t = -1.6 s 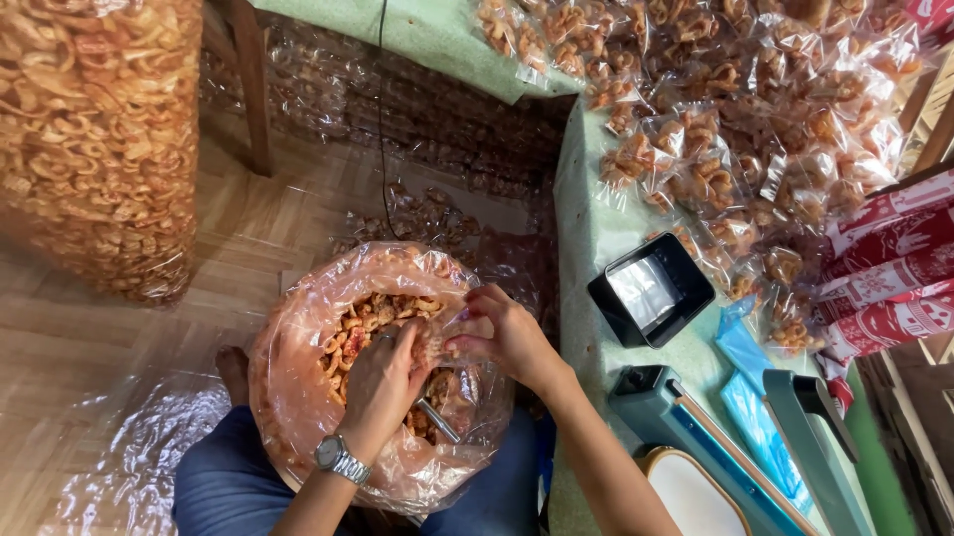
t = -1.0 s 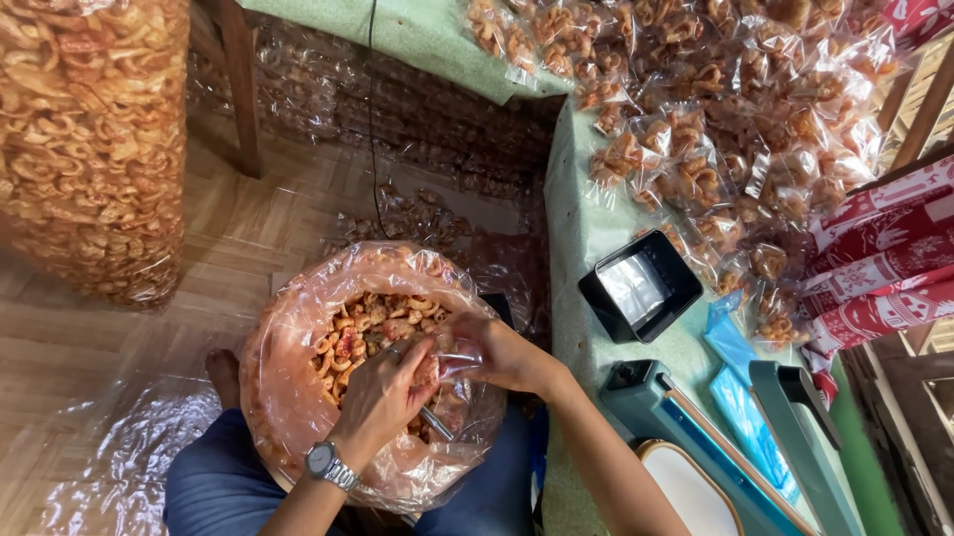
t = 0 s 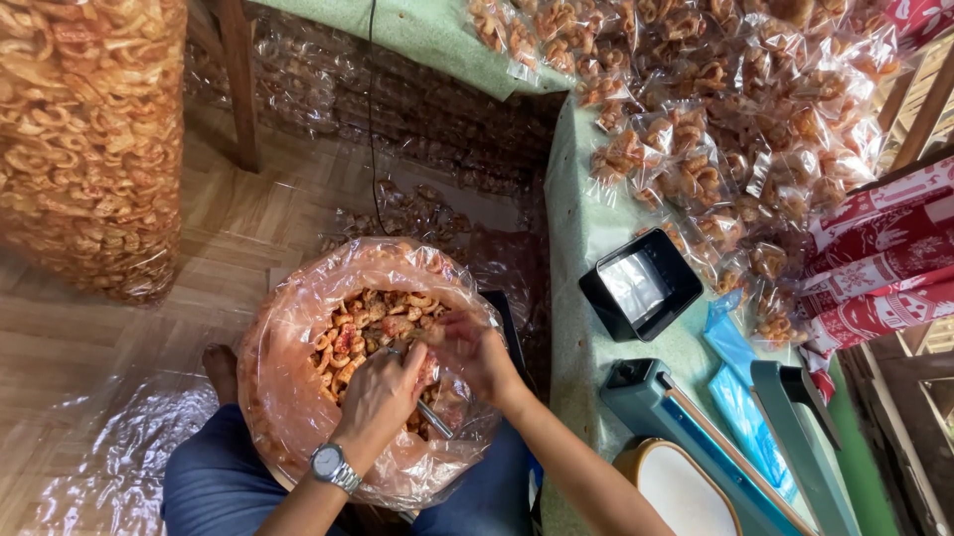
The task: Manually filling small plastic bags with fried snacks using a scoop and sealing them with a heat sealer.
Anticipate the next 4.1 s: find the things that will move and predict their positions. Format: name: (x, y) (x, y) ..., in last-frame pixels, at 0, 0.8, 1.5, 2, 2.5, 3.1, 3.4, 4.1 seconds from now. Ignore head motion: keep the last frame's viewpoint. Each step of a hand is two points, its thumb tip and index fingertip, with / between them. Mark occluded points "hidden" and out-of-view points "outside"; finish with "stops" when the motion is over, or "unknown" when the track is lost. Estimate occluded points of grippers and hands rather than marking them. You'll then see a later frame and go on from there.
small clear plastic snack bag: (434, 350) (464, 345) (542, 356) (752, 475) (733, 488) (751, 496) (747, 493) (785, 499)
left hand: (412, 369)/(422, 340) (466, 400)/(448, 297) (533, 405)/(536, 352) (707, 501)/(690, 439) (720, 471)/(716, 438) (726, 496)/(714, 448) (735, 506)/(718, 453) (782, 489)/(781, 478)
right hand: (438, 353)/(440, 330) (497, 346)/(488, 338) (592, 369)/(594, 364) (680, 502)/(798, 449) (730, 506)/(725, 467) (769, 533)/(726, 476) (740, 528)/(710, 479) (776, 500)/(784, 501)

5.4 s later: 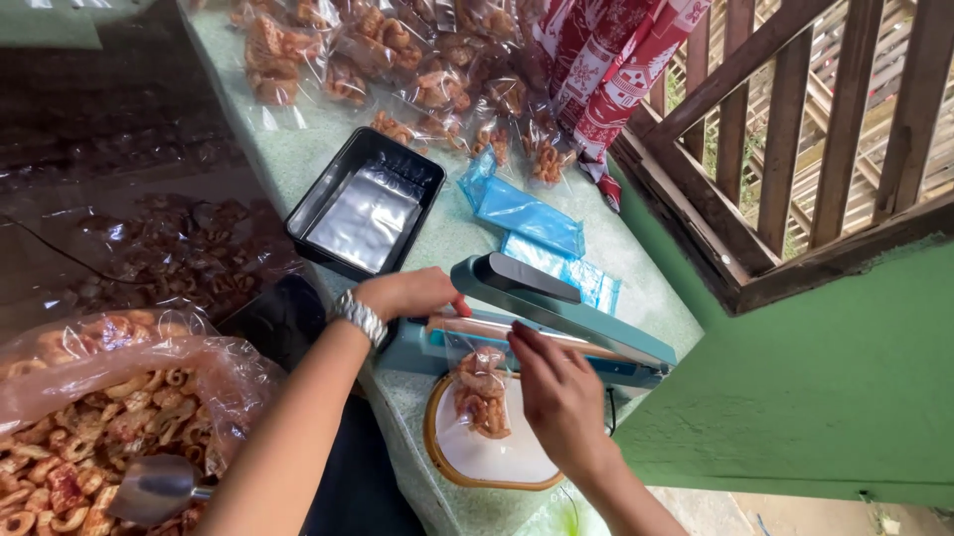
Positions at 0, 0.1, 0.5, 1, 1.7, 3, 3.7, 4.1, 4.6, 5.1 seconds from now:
small clear plastic snack bag: hidden hidden hidden hidden hidden hidden hidden (358, 222) (154, 369) outside
metal scoop: (158, 488) (158, 488) (158, 488) (158, 488) (158, 488) (158, 488) (158, 488) (158, 488) (158, 488) (188, 469)
teal heat sealer: (529, 328) (529, 328) (524, 341) (524, 345) (522, 346) (522, 324) stops
left hand: (472, 296)/(453, 327) (468, 260)/(466, 308) (448, 240)/(456, 282) (493, 387)/(484, 353) (498, 395)/(494, 356) outside (301, 466)/(298, 448) (293, 480)/(287, 459) (149, 428)/(109, 391) outside
right hand: (531, 349)/(517, 331) (559, 322)/(556, 295) (465, 245)/(479, 201) (434, 266)/(438, 280) (434, 264)/(441, 275) (451, 476)/(453, 453) (365, 243)/(374, 248) (370, 240)/(372, 245) (181, 365)/(149, 363) (238, 476)/(252, 456)

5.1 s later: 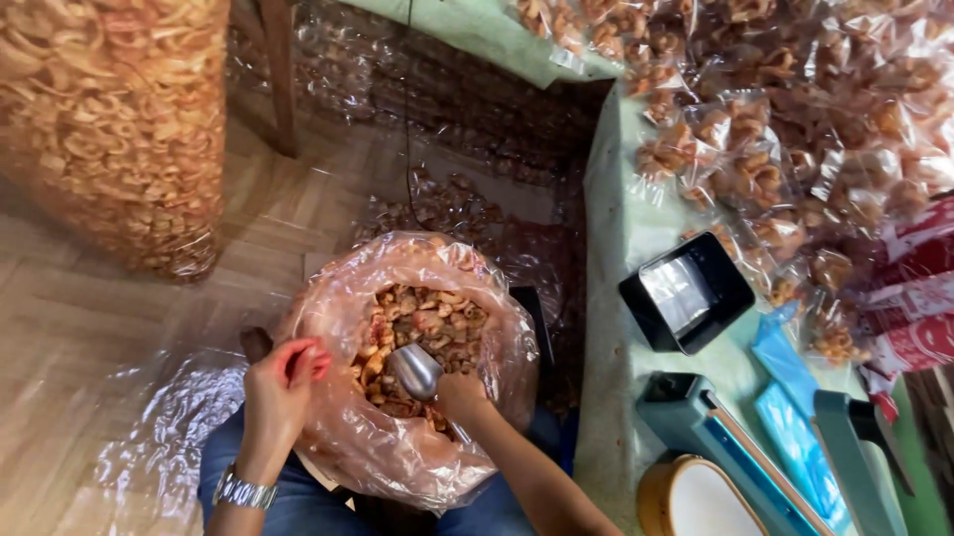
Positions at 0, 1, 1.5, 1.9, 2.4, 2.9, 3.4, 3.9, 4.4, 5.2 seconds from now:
small clear plastic snack bag: (306, 345) (270, 373) (282, 380) (286, 384) (287, 364) (349, 360) (378, 332) (416, 334) (426, 339) (400, 341)
metal scoop: (417, 372) (416, 342) (412, 388) (397, 405) (417, 370) (441, 364) (454, 357) (461, 337) (459, 344) (421, 384)
left hand: (320, 363)/(319, 344) (272, 408)/(277, 396) (295, 411)/(295, 403) (294, 412)/(296, 407) (307, 391)/(307, 373) (354, 372)/(357, 355) (385, 345)/(389, 336) (416, 337)/(418, 329) (421, 343)/(421, 339) (383, 344)/(384, 335)
right hand: (439, 403)/(452, 395) (455, 344)/(440, 333) (444, 366)/(447, 372) (431, 404)/(415, 397) (459, 376)/(442, 362) (474, 384)/(464, 370) (486, 379)/(477, 365) (498, 361)/(495, 352) (494, 352)/(490, 356) (443, 388)/(452, 340)

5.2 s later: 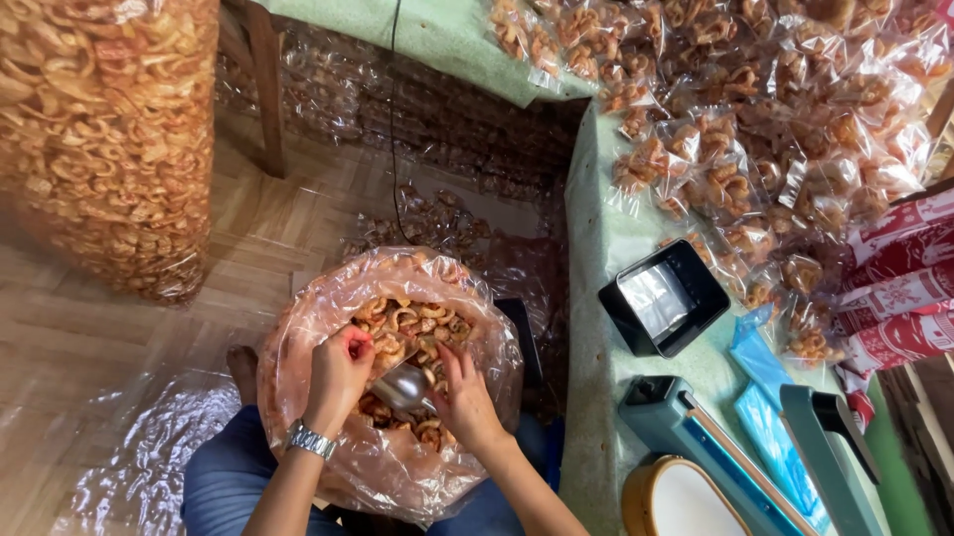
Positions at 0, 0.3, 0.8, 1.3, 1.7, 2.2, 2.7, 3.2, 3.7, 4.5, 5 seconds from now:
small clear plastic snack bag: (388, 351) (400, 354) (413, 359) (435, 365) (441, 359) (354, 336) (456, 369) (710, 467) (738, 494) (760, 509) (781, 533)
left hand: (370, 356)/(371, 346) (385, 347)/(387, 340) (404, 339)/(388, 316) (441, 417)/(449, 366) (432, 389)/(419, 328) (379, 373)/(351, 326) (442, 375)/(461, 374) (715, 497)/(712, 427) (734, 499)/(726, 452) (780, 523)/(784, 480) (800, 522)/(796, 510)
right hand: (432, 397)/(439, 349) (425, 367)/(434, 362) (429, 357)/(425, 353) (462, 337)/(457, 329) (474, 357)/(473, 346) (482, 328)/(487, 315) (455, 426)/(474, 325) (715, 507)/(749, 451) outside/(735, 489) outside/(776, 486) outside

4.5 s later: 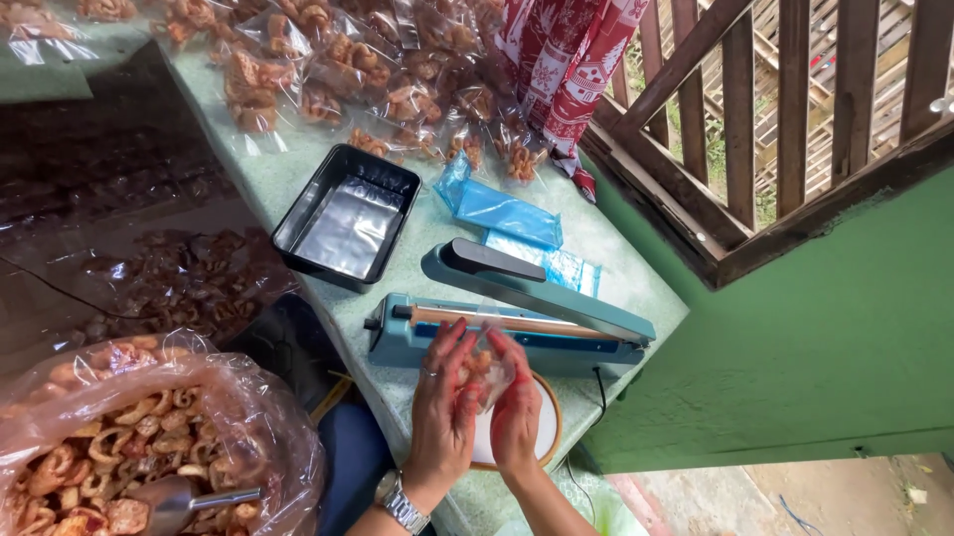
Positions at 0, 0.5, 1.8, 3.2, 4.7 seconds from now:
teal heat sealer: (514, 319) (514, 319) (514, 319) (515, 344) (513, 302)
left hand: (477, 383)/(476, 336) (483, 373)/(472, 367) (443, 278)/(453, 310) (491, 383)/(490, 342) (163, 378)/(170, 300)
right hand: (521, 374)/(491, 338) (528, 379)/(530, 378) (525, 317)/(505, 301) (417, 269)/(419, 279) (351, 248)/(355, 251)

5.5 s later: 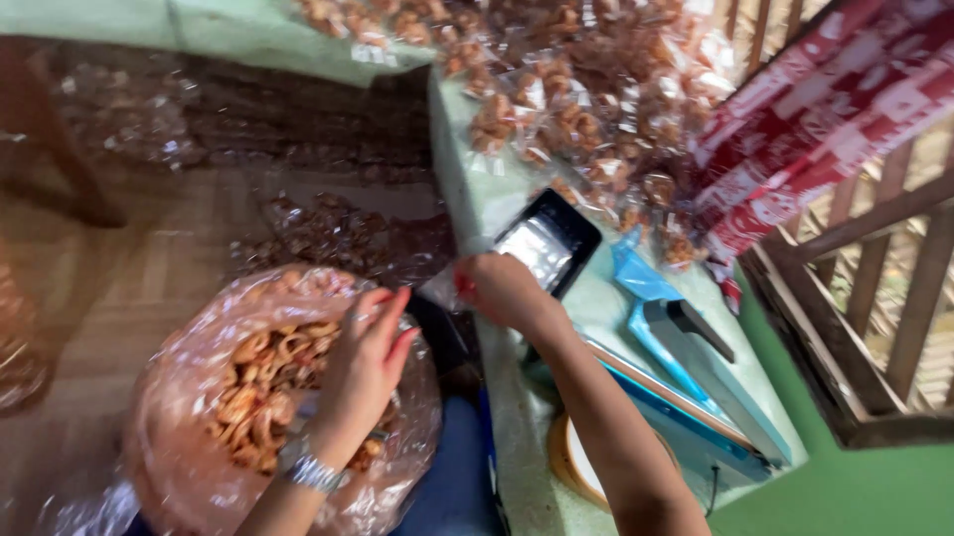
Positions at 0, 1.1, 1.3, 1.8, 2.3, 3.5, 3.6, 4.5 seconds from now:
small clear plastic snack bag: (444, 287) hidden hidden hidden outside (284, 402) (291, 405) (256, 420)
metal scoop: (303, 417) (307, 404) (312, 407) (312, 440) (317, 411) (320, 382) (316, 383) (312, 429)
left hand: (410, 338)/(403, 301) outside outside/(230, 527) outside outside (277, 397)/(274, 399) (279, 399)/(276, 400) (234, 412)/(232, 404)
right hand: (471, 295)/(467, 290) (356, 397)/(321, 377) (353, 397)/(332, 387) (341, 438)/(330, 437) (353, 413)/(333, 404) (361, 384)/(353, 382) (357, 381)/(353, 379) (363, 431)/(349, 412)

